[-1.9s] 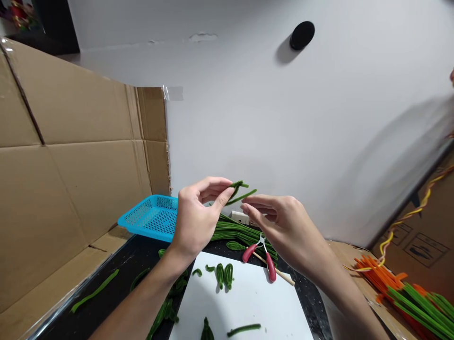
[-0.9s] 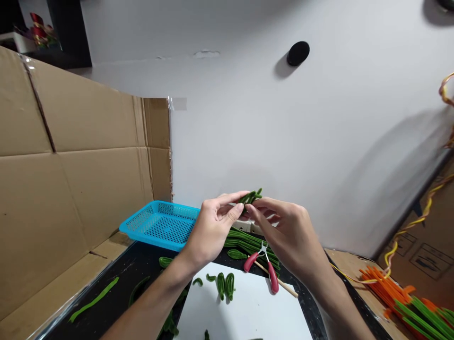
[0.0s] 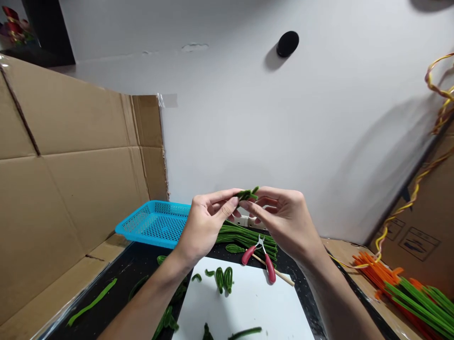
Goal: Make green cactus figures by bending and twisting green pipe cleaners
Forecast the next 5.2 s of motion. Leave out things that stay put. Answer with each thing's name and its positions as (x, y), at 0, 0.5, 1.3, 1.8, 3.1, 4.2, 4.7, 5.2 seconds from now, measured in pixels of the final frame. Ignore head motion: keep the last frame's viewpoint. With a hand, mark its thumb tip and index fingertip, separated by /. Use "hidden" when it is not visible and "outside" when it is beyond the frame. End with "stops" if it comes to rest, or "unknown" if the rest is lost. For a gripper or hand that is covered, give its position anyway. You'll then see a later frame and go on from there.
folded green pipe cleaner piece: (245, 195) (233, 189) (231, 192) (242, 197) (245, 211) (247, 217) (245, 215) (248, 210)
left hand: (244, 198)/(248, 190) (239, 190)/(247, 185) (230, 187)/(241, 187) (242, 195)/(238, 194) (259, 218)/(257, 221) (255, 215)/(259, 223) (250, 216)/(252, 216) (255, 224)/(257, 202)
right hand: (239, 201)/(239, 206) (245, 195)/(237, 202) (247, 189)/(248, 186) (249, 191)/(249, 186) (253, 203)/(247, 199) (247, 203)/(243, 211) (249, 205)/(244, 212) (255, 198)/(251, 203)

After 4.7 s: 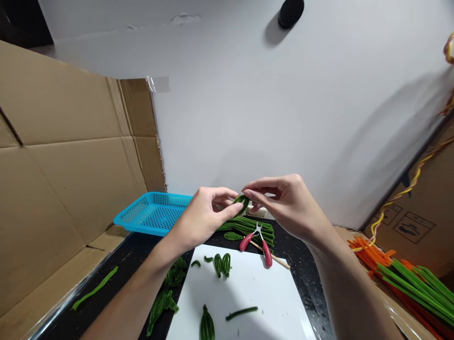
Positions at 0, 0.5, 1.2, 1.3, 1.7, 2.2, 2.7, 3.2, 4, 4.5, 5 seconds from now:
folded green pipe cleaner piece: (241, 203) (244, 198) (247, 194) (247, 193) (246, 191) (235, 190) (229, 198) (234, 194) (235, 202) (240, 197) (238, 198)
left hand: (246, 204)/(249, 203) (251, 211)/(253, 189) (241, 206)/(249, 200) (239, 207)/(250, 201) (244, 202)/(242, 187) (245, 190)/(251, 184) (248, 190)/(254, 188) (242, 187)/(248, 192) (248, 196)/(247, 195) (250, 192)/(246, 201) (254, 201)/(245, 202)
right hand: (245, 192)/(240, 199) (251, 185)/(247, 190) (251, 185)/(250, 188) (249, 185)/(250, 188) (252, 178)/(251, 182) (248, 184)/(243, 183) (243, 190)/(234, 188) (239, 195)/(225, 184) (241, 192)/(231, 195) (246, 196)/(237, 201) (247, 195)/(240, 202)

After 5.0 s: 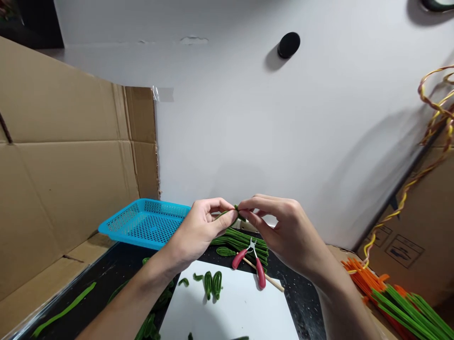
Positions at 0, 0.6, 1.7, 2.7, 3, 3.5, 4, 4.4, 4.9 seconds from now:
folded green pipe cleaner piece: (234, 212) (232, 219) (228, 206) (228, 203) (226, 207) (231, 209) (235, 209) (233, 214) (234, 213)
left hand: (251, 218)/(242, 218) (245, 210)/(243, 225) (242, 208)/(245, 204) (238, 206)/(238, 201) (239, 208)/(239, 214) (242, 210)/(245, 218) (240, 209)/(237, 230) (247, 222)/(236, 239) (247, 218)/(247, 223)
right hand: (244, 210)/(236, 217) (246, 207)/(241, 218) (243, 204)/(232, 202) (242, 202)/(236, 207) (241, 205)/(235, 214) (245, 208)/(239, 218) (246, 209)/(240, 221) (245, 214)/(234, 223) (246, 213)/(238, 219)

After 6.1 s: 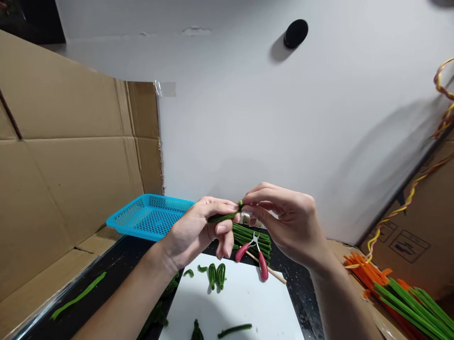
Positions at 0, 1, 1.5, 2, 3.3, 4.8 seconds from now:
folded green pipe cleaner piece: (226, 215) (229, 199) (236, 199) (235, 199) (217, 212) (223, 206)
left hand: (240, 207)/(239, 223) (240, 197)/(242, 204) (243, 197)/(245, 198) (229, 202)/(238, 194) (230, 205)/(209, 219) (233, 209)/(237, 213)
right hand: (246, 204)/(242, 211) (238, 197)/(243, 204) (240, 196)/(243, 200) (235, 196)/(241, 203) (239, 202)/(232, 210) (238, 198)/(242, 209)

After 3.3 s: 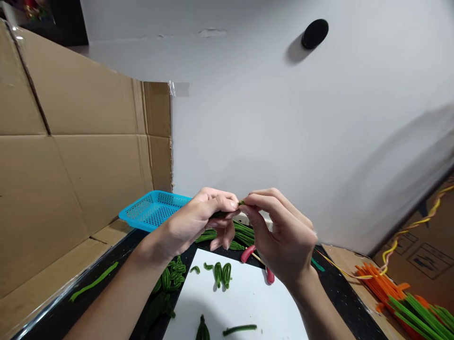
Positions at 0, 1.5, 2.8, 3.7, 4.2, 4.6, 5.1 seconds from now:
folded green pipe cleaner piece: (228, 212) (235, 207) (242, 205) (244, 220) (240, 208) (245, 208) (252, 210)
left hand: (242, 205)/(221, 219) (244, 209)/(248, 214) (260, 205)/(260, 219) (255, 205)/(250, 229) (250, 189)/(243, 215) (251, 189)/(241, 222) (251, 195)/(250, 230)
right hand: (250, 203)/(245, 211) (252, 200)/(255, 210) (259, 201)/(255, 203) (265, 214)/(263, 214) (254, 208)/(254, 191) (253, 206)/(254, 192) (256, 212)/(259, 200)

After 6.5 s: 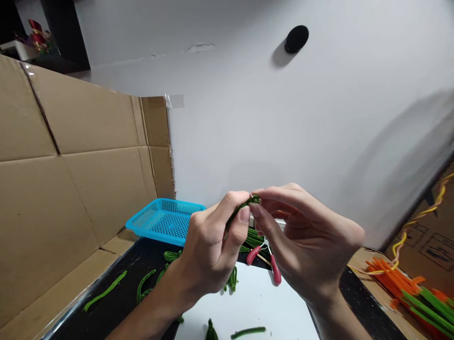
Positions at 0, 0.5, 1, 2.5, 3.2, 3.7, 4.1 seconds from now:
folded green pipe cleaner piece: (242, 206) (243, 204) (230, 220) (241, 203) (248, 206) (242, 199) (243, 202)
left hand: (245, 212)/(261, 204) (244, 203)/(240, 227) (243, 206)/(224, 230) (244, 206)/(250, 207) (247, 210)/(249, 223) (244, 203)/(248, 215) (245, 195)/(237, 226)
right hand: (254, 207)/(254, 196) (254, 211)/(246, 209) (249, 214)/(240, 220) (248, 205)/(252, 200) (243, 215)/(251, 211) (244, 207)/(249, 197) (243, 207)/(243, 202)

